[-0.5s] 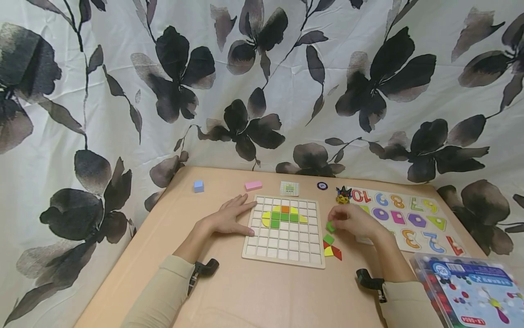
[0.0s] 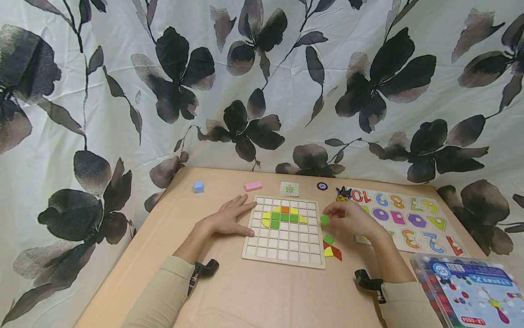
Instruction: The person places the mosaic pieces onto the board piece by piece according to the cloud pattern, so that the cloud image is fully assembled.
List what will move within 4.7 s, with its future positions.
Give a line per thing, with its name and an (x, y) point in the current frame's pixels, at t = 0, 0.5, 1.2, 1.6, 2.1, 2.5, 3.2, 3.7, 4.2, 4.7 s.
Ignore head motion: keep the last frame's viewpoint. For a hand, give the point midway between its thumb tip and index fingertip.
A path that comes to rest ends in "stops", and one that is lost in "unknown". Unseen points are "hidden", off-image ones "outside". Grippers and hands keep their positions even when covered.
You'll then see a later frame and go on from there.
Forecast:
green square tile: (324, 220) (313, 214) (294, 214) (287, 218) (286, 224) stops
right hand: (326, 220) (313, 215) (294, 215) (288, 220) (284, 227) (284, 228) (284, 228) (288, 221) (303, 215) (322, 220)

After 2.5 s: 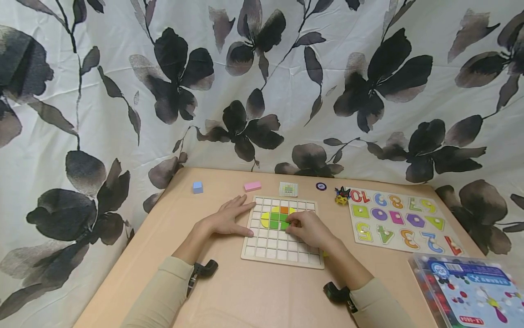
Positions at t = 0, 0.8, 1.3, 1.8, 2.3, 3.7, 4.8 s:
right hand: (283, 229) (283, 229) (287, 221) (301, 215) (321, 220) (326, 242) (325, 230)

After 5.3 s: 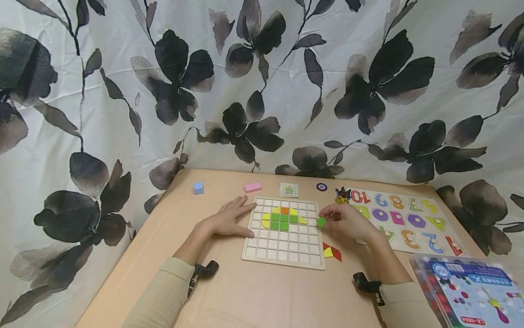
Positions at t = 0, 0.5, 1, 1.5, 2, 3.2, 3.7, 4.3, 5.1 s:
green square tile: (322, 222) (308, 218) (296, 220) (292, 225) stops
right hand: (321, 223) (307, 219) (295, 221) (291, 228) (290, 229) (292, 230) (300, 221) (322, 243) (326, 256)

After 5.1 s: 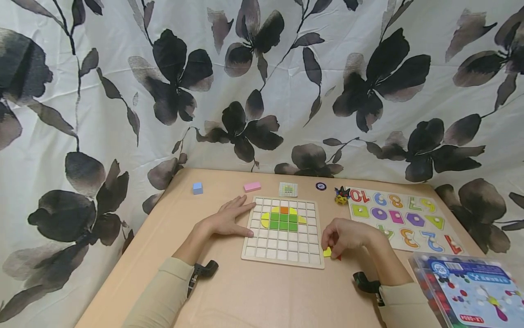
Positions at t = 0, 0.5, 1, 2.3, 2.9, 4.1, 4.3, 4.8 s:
yellow quarter-circle tile: (327, 252) (327, 252) (328, 252) (328, 253) (327, 254) (312, 217) (308, 217) (302, 224)
right hand: (326, 255) (326, 254) (326, 256) (327, 256) (326, 257) (309, 218) (306, 218) (302, 225)

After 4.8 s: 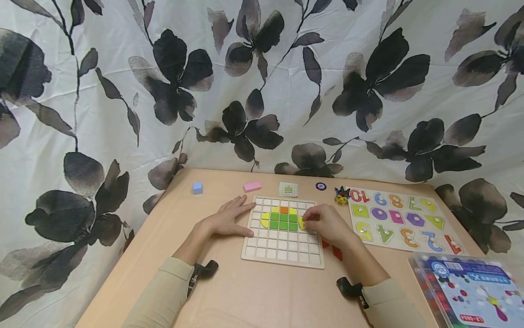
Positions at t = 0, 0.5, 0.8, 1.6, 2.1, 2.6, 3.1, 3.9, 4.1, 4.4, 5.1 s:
right hand: (302, 224) (301, 229) (300, 229) (300, 228) (311, 220) (321, 230) (322, 242) stops

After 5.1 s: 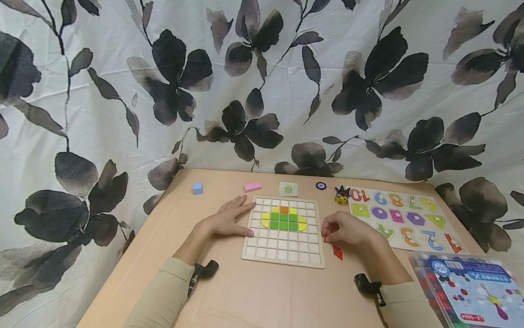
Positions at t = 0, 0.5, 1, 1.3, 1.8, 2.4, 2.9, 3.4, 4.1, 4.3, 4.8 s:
red triangle tile: (326, 238) (318, 230) (296, 217) (284, 220) (275, 230) (273, 235) stops
right hand: (324, 240) (319, 230) (296, 218) (284, 221) (274, 230) (272, 236) (271, 238) (271, 238) (287, 221) (296, 217) (313, 218)

